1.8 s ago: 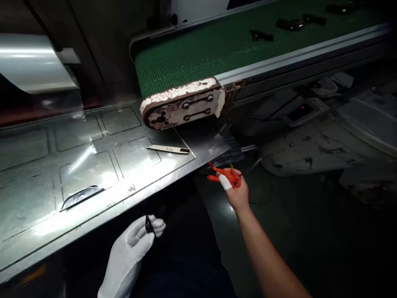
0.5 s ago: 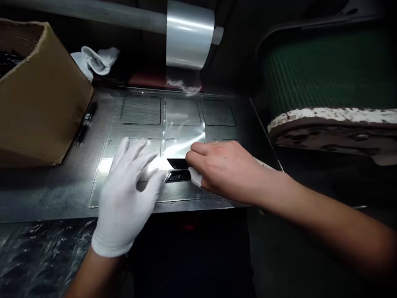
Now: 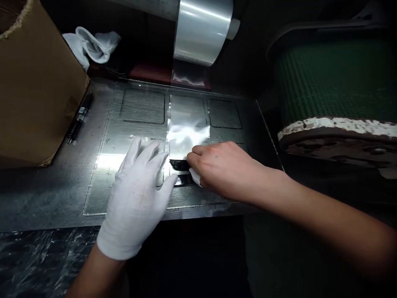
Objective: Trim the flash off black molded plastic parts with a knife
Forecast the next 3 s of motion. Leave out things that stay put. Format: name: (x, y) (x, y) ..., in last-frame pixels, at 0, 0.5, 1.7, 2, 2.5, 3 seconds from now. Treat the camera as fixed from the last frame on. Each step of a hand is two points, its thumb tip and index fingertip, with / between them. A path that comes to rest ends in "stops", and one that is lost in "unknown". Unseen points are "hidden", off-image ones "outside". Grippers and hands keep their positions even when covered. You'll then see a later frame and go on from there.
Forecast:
beige utility knife: (268, 172) (264, 171) (224, 171) (259, 175) (250, 164) (256, 169)
black molded plastic part: (184, 180) (184, 180) (184, 180) (184, 180) (173, 186) (138, 254)
left hand: (174, 171)/(175, 159) (172, 172)/(170, 154) (172, 173)/(171, 169) (178, 178)/(179, 168) (175, 187)/(184, 194) (135, 261)/(140, 261)
right hand: (205, 166)/(200, 168) (287, 187)/(275, 163) (245, 175)/(217, 168) (289, 185)/(257, 170) (267, 180)/(256, 162) outside/(145, 281)

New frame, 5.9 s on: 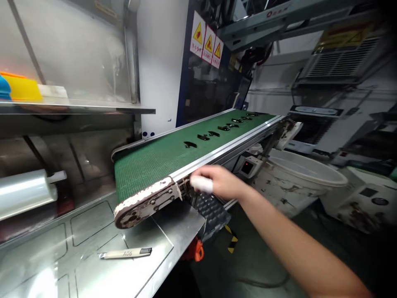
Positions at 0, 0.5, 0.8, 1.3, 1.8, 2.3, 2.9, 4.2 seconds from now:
black molded plastic part: (190, 145) (181, 140) (140, 153) hidden outside outside outside outside
right hand: (191, 186)/(190, 187) (179, 148)/(183, 144) (159, 167)/(151, 162) outside outside outside outside outside

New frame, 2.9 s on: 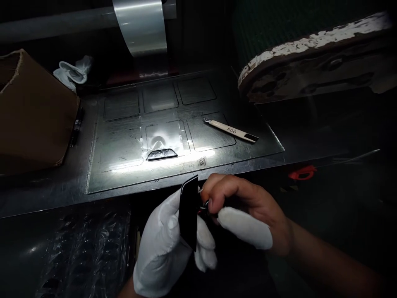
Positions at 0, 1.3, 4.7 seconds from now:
black molded plastic part: (189, 211) (189, 204) (113, 142)
left hand: (174, 207)/(211, 224) (162, 168)/(159, 162) (115, 194)/(137, 181)

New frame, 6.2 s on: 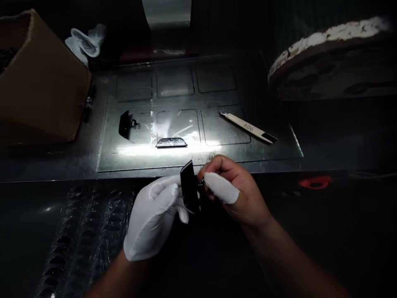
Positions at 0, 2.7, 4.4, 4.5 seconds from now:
black molded plastic part: (189, 187) (119, 143) stops
left hand: (182, 183)/(197, 192) (185, 167)/(203, 164) (194, 174)/(195, 202) (191, 173)/(195, 198)

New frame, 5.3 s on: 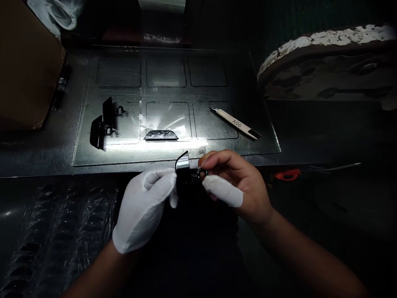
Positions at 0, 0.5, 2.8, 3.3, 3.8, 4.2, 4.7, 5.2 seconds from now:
beige utility knife: (236, 123) (236, 123) (236, 123) (224, 126) (209, 176) (189, 191) (185, 191) (183, 190)
black molded plastic part: (183, 175) (186, 176) hidden hidden (163, 188) (157, 203) (162, 201) (160, 197)
left hand: (180, 170)/(179, 196) (159, 168)/(172, 168) unknown
right hand: (203, 185)/(205, 169) (201, 192)/(201, 186) (97, 117)/(82, 108) (226, 137)/(221, 120) (211, 192)/(189, 176) (175, 242)/(182, 199) (186, 224)/(185, 195) (189, 214)/(188, 197)

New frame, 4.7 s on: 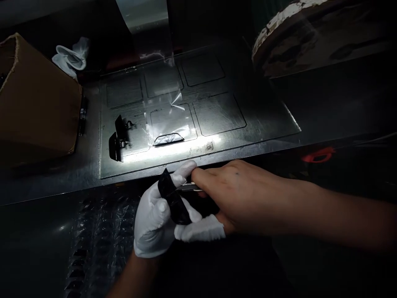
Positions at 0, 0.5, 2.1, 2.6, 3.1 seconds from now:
beige utility knife: (197, 188) (196, 187) (208, 167) (192, 173) (201, 178)
black molded plastic part: (174, 198) (172, 195) (194, 198) (182, 205) (164, 188)
left hand: (164, 199)/(182, 179) (163, 192)/(180, 175) (194, 191)/(205, 186) (178, 195)/(192, 188) (162, 186)/(165, 174)
right hand: (204, 220)/(197, 192) (206, 210)/(202, 193) (228, 164)/(214, 167) (223, 171)/(214, 178) (220, 176)/(201, 178)

